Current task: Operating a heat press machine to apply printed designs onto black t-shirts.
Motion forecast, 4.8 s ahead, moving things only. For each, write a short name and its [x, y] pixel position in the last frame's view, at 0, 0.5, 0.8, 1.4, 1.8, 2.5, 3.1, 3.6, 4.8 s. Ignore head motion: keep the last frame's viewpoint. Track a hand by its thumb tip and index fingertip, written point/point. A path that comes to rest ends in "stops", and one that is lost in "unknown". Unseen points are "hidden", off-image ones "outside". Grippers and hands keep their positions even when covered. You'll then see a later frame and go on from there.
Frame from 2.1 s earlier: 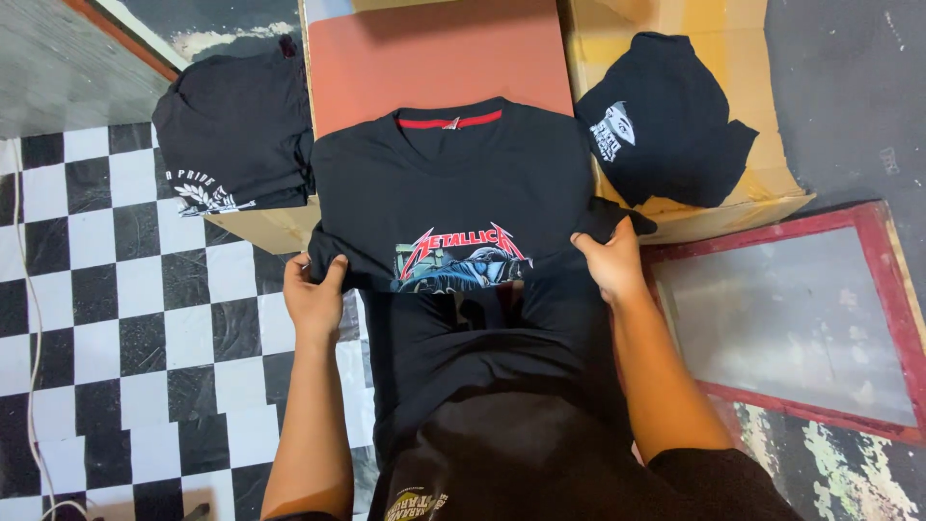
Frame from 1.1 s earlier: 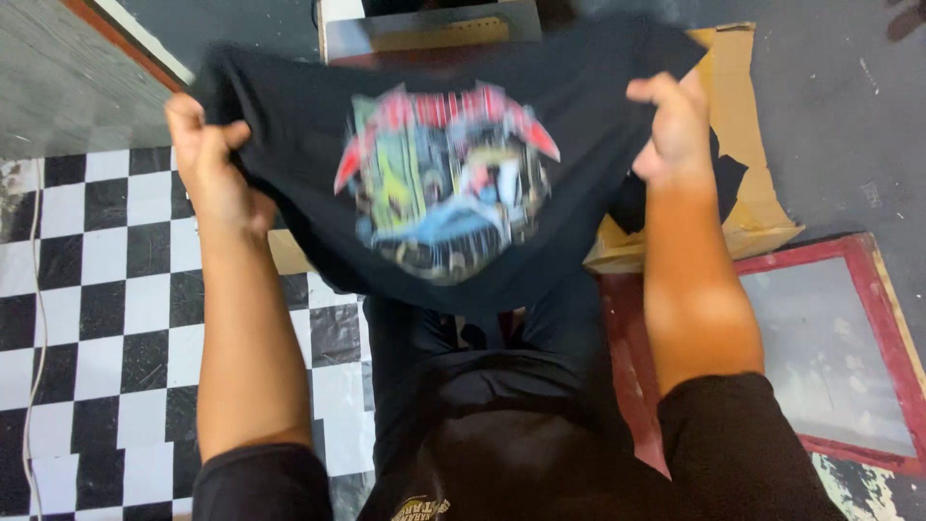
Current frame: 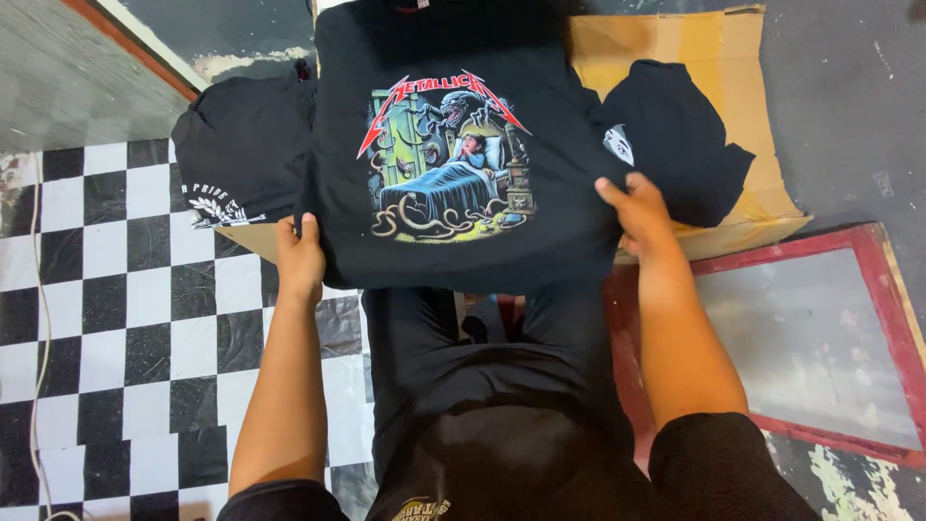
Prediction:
black Metallica t-shirt: [449, 156] [450, 157] [453, 160] [454, 140] [457, 105] [457, 83] [458, 69] [455, 73] [458, 90]
left hand: [309, 215]/[312, 218] [312, 224]/[309, 232] [342, 230]/[316, 214] [387, 278]/[350, 233] [388, 231]/[352, 194] [395, 204]/[351, 163] [442, 191]/[425, 150] [375, 198]/[346, 173] [380, 203]/[360, 163]
right hand: [597, 186]/[613, 184] [591, 208]/[601, 215] [572, 215]/[592, 193] [556, 264]/[569, 219] [571, 206]/[585, 173] [559, 177]/[576, 142] [490, 192]/[497, 143] [566, 168]/[575, 141] [559, 182]/[567, 140]

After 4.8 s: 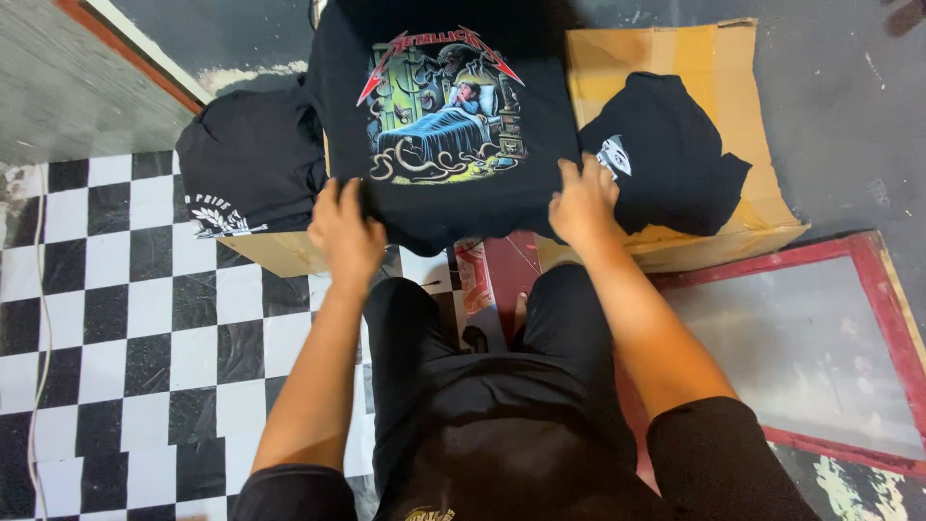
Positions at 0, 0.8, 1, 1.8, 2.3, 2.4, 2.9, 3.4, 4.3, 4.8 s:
black Metallica t-shirt: [444, 113] [456, 108] [473, 69] stops
black heat press lid with padded handle: hidden hidden hidden hidden [450, 58] [450, 58] [450, 58] [450, 58] [466, 109] [471, 126]
left hand: [372, 218]/[352, 180] [459, 239]/[437, 176] [454, 244]/[444, 181] [449, 235]/[444, 188] [465, 233]/[449, 192] [468, 238]/[452, 190] [478, 192]/[468, 129] outside outside outside
right hand: [551, 197]/[558, 156] [488, 237]/[494, 171] [483, 244]/[486, 179] [484, 244]/[486, 185] [491, 231]/[488, 183] [490, 237]/[489, 184] [530, 198]/[522, 130] outside outside outside

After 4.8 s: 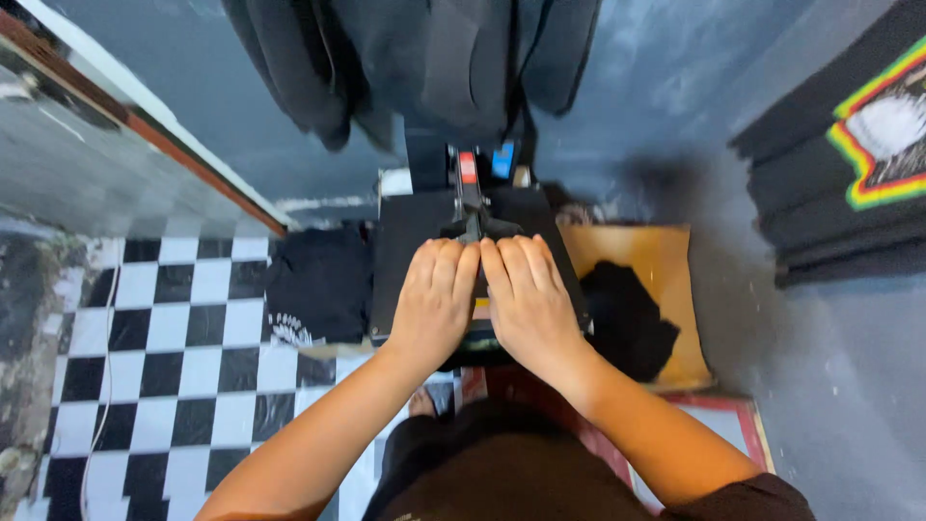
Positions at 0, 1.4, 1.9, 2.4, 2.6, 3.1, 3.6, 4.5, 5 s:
left hand: [470, 284]/[472, 243] [461, 380]/[468, 372] stops
right hand: [499, 286]/[490, 240] [497, 378]/[490, 373] [495, 378]/[491, 376] [493, 379]/[488, 375] [493, 378]/[487, 374] [491, 376]/[488, 372] stops

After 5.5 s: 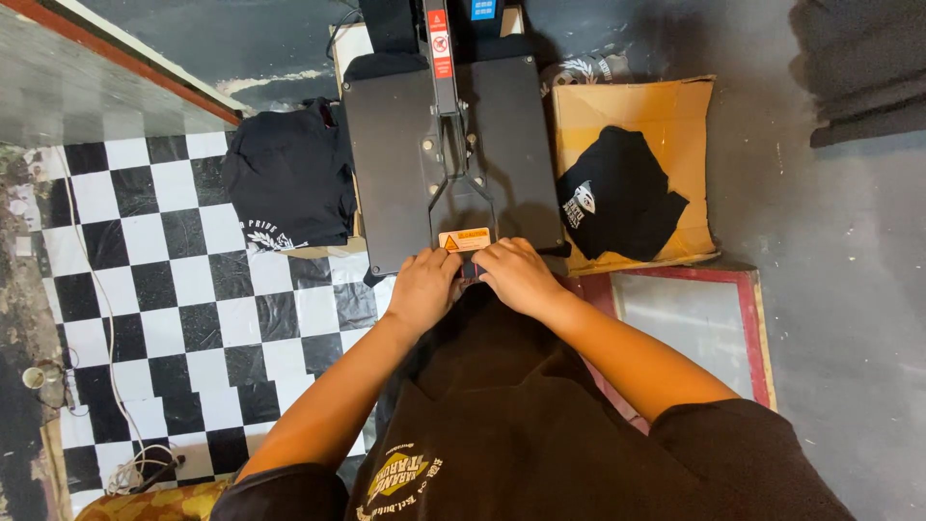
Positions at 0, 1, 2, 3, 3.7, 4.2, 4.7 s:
black Metallica t-shirt: hidden [448, 262] [448, 262] [448, 262] [448, 262] [438, 265] [445, 239]
black heat press lid with padded handle: [451, 162] [448, 148] [450, 140] [446, 132] [446, 132] hidden hidden
left hand: [456, 282]/[456, 267] [436, 165]/[423, 119] [407, 12]/outside [392, 286]/[393, 274] [432, 275]/[418, 246] [390, 272]/[369, 255] [374, 268]/[353, 264]
right hand: [484, 278]/[479, 262] [475, 153]/[471, 116] outside [526, 252]/[525, 228] [484, 265]/[490, 237] [536, 248]/[559, 233] [543, 244]/[559, 241]

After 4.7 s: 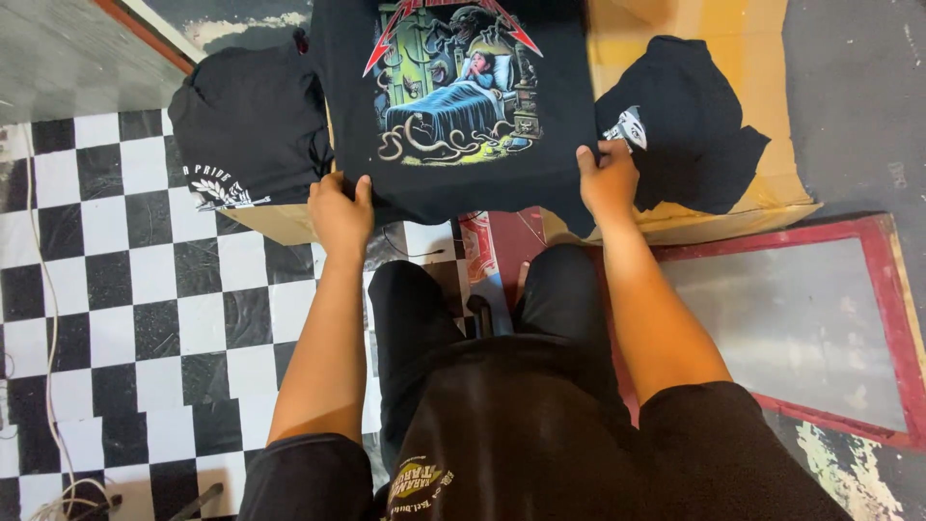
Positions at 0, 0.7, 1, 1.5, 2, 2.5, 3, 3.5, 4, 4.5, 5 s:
black Metallica t-shirt: [457, 90] [453, 98] [457, 136] [452, 145] stops
left hand: [365, 180]/[339, 176] [357, 193]/[339, 191] [358, 251]/[346, 246] [408, 203]/[390, 172] [439, 201]/[414, 157] stops
right hand: [580, 149]/[599, 148] [577, 165]/[595, 162] [584, 224]/[594, 220] [538, 198]/[552, 166] [513, 198]/[529, 156] [505, 181]/[504, 134] [503, 183]/[496, 135] [503, 182]/[496, 134] [502, 181]/[491, 137] [502, 181]/[490, 134] [504, 179]/[503, 139]

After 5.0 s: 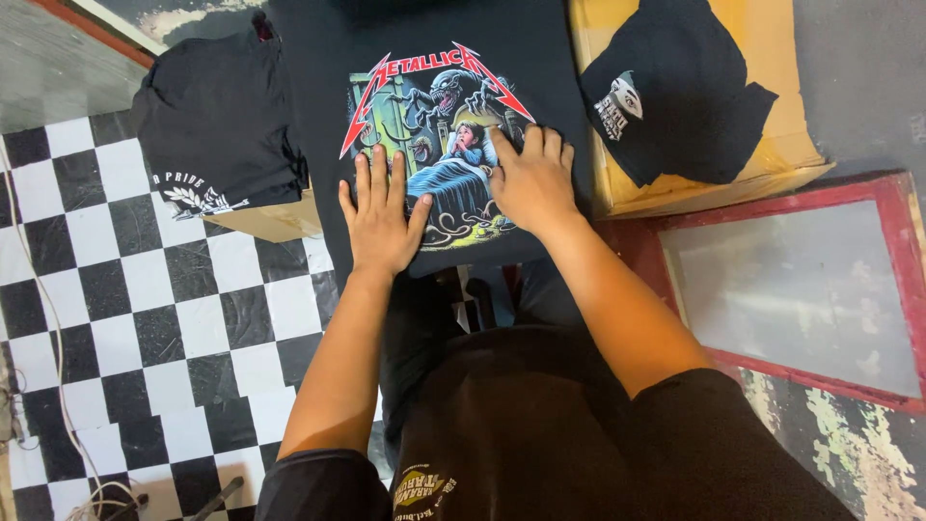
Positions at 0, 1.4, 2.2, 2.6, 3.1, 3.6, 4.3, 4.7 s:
left hand: [427, 196]/[396, 152] [441, 228]/[397, 180] [444, 245]/[433, 203] [450, 260]/[442, 215] [421, 272]/[403, 231] [432, 250]/[416, 209] [432, 204]/[412, 161] [405, 217]/[378, 178]
right hand: [497, 172]/[493, 129] [476, 218]/[507, 155] [473, 234]/[468, 190] [464, 251]/[463, 208] [523, 246]/[525, 209] [500, 227]/[502, 184] [488, 188]/[494, 141] [517, 182]/[530, 137]

